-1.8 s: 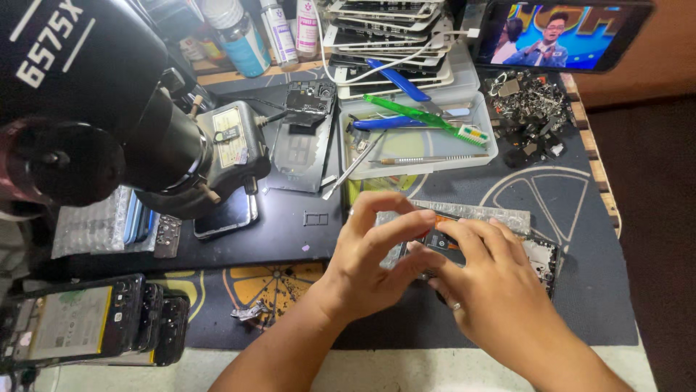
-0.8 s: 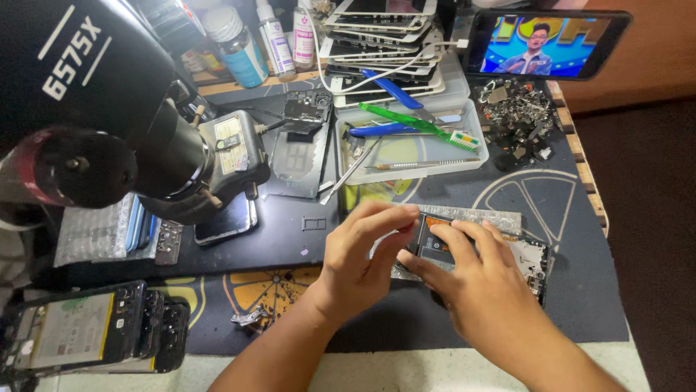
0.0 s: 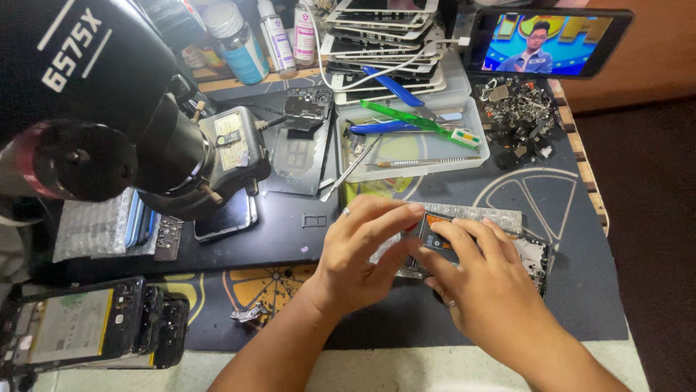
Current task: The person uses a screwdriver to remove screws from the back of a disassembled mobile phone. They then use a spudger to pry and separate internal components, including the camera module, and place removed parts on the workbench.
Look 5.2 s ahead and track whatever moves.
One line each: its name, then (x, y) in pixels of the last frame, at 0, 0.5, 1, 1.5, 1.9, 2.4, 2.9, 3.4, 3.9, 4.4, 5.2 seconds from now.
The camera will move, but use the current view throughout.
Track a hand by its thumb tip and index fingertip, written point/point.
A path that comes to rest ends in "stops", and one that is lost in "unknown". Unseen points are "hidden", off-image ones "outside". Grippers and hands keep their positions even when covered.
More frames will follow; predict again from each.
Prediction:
red-capped precision screwdriver: (412, 229) (397, 229) (368, 201) (381, 213) (391, 225) (392, 225) (372, 219) (375, 222) (378, 228) stops
left hand: (411, 241)/(410, 213) (393, 229)/(380, 211) (359, 200)/(323, 165) (374, 216)/(337, 177) (392, 233)/(354, 200) (394, 233)/(357, 198) (366, 223)/(319, 185) (372, 225)/(325, 190) (378, 233)/(327, 199) (392, 237)/(338, 203) (395, 238)/(338, 205)
right hand: (434, 283)/(415, 248) (428, 281)/(407, 243) (431, 282)/(404, 243) (436, 254)/(449, 239) (432, 257)/(446, 240) (444, 255)/(448, 243) (446, 251)/(451, 245) (446, 251)/(449, 245) (445, 249)/(450, 246) (446, 246)/(453, 240) (450, 245)/(453, 241)

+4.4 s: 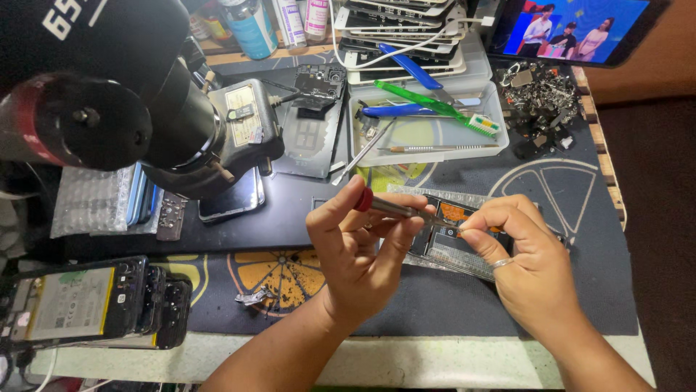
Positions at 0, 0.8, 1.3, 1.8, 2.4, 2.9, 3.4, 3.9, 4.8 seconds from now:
red-capped precision screwdriver: (405, 211) (404, 213) (405, 219) (402, 215) (416, 182) (423, 180) (431, 177) (433, 192) (426, 183)
left hand: (413, 224)/(361, 185) (415, 225)/(359, 188) (418, 229)/(354, 200) (415, 228)/(351, 195) (416, 188)/(410, 151) (428, 189)/(435, 158) (434, 179)/(443, 140) (447, 202)/(445, 162) (439, 191)/(442, 144)
right hand: (464, 235)/(471, 230) (467, 234)/(470, 231) (474, 230)/(480, 228) (474, 232)/(475, 214) (432, 273)/(425, 227) (435, 271)/(428, 228) (434, 269)/(426, 228) (437, 272)/(430, 232) (436, 272)/(423, 239)

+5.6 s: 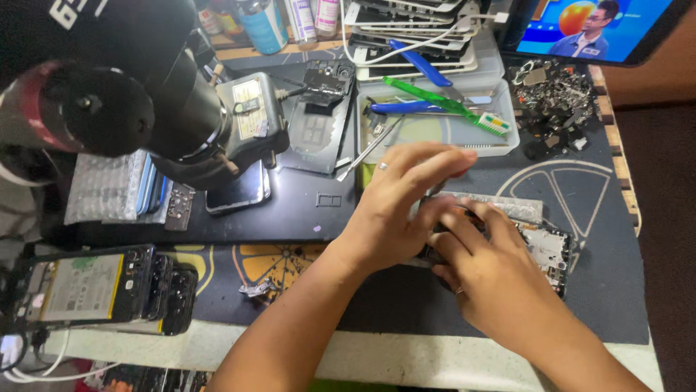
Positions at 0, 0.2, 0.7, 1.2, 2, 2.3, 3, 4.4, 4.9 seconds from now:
red-capped precision screwdriver: (435, 189) (443, 180) (435, 180) (437, 186) (434, 180) (411, 188) (415, 196) (402, 224) (405, 236)
left hand: (440, 194)/(457, 161) (435, 186)/(465, 153) (444, 183)/(457, 146) (442, 191)/(454, 157) (431, 185)/(446, 150) (423, 193)/(387, 147) (430, 207)/(395, 155) (411, 231)/(350, 200) (423, 245)/(357, 224)
right hand: (440, 271)/(432, 238) (438, 272)/(428, 236) (441, 270)/(429, 236) (439, 271)/(430, 236) (438, 272)/(431, 241) (439, 256)/(445, 237) (454, 239)/(457, 221) (486, 230)/(473, 229) (487, 225)/(470, 225)

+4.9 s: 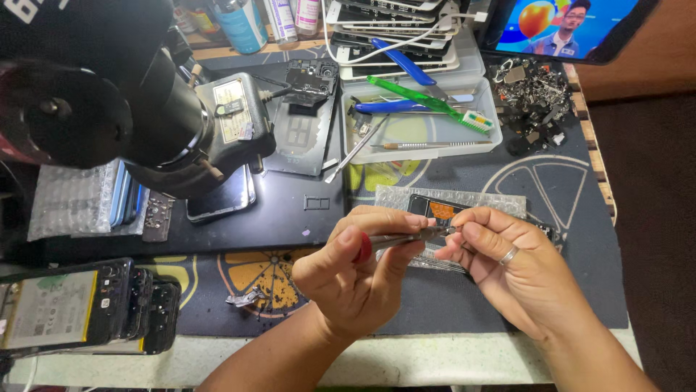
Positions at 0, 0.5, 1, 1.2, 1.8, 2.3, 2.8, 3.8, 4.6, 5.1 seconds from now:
red-capped precision screwdriver: (398, 238) (401, 238) (406, 227) (402, 223) (418, 177) (433, 184) (433, 185) (433, 188) (430, 183) (435, 193)
left hand: (415, 247)/(350, 228) (420, 245)/(352, 229) (420, 240)/(361, 218) (419, 236)/(354, 209) (418, 187)/(411, 148) (427, 188)/(435, 154) (428, 190)/(438, 155) (444, 198)/(440, 155) (441, 186)/(447, 151) (446, 197)/(443, 161)
right hand: (474, 225)/(457, 226) (473, 225)/(459, 225) (472, 222)/(461, 222) (472, 223)/(459, 221) (451, 262)/(456, 212) (444, 276)/(442, 225) (443, 275)/(441, 225) (436, 280)/(442, 220) (429, 275)/(433, 207) (429, 274)/(437, 210)

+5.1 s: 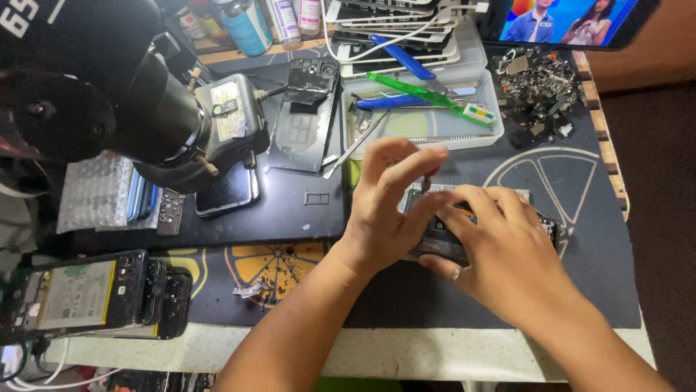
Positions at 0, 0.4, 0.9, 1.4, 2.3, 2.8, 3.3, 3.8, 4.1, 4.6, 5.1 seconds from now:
red-capped precision screwdriver: (425, 185) (422, 175) (429, 179) (424, 170) (432, 178) (427, 176) (370, 161) (380, 178) (381, 178) (390, 183) (389, 189)
left hand: (438, 189)/(431, 152) (435, 173)/(432, 138) (427, 188)/(435, 145) (434, 170)/(430, 126) (428, 182)/(436, 145) (429, 185)/(434, 140) (386, 172)/(333, 135) (381, 181)/(338, 135) (381, 184)/(338, 135) (396, 193)/(355, 141) (405, 203)/(355, 147)
right hand: (428, 267)/(436, 203) (430, 265)/(433, 200) (427, 267)/(431, 198) (429, 263)/(438, 203) (428, 265)/(435, 201) (427, 266)/(442, 203) (428, 260)/(425, 187) (444, 241)/(453, 186) (448, 227)/(451, 212) (439, 231)/(444, 214) (439, 234)/(450, 223)

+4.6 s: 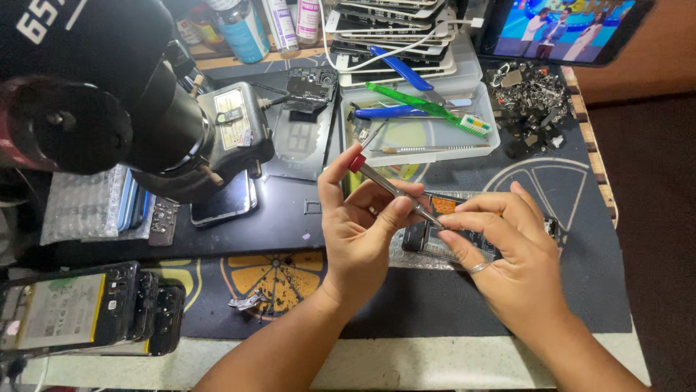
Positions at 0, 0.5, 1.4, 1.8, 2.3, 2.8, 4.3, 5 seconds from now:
red-capped precision screwdriver: (396, 192) (397, 198) (389, 223) (393, 223) (395, 216) (396, 206) (405, 218) (407, 214)
left hand: (403, 201)/(361, 150) (411, 212)/(363, 156) (408, 233)/(340, 204) (413, 233)/(350, 204) (412, 226)/(358, 197) (408, 212)/(385, 179) (413, 221)/(403, 187) (409, 224)/(410, 191)
right hand: (443, 240)/(449, 222) (444, 243)/(456, 232) (450, 233)/(459, 226) (448, 235)/(457, 228) (449, 234)/(452, 216) (437, 263)/(437, 225) stops

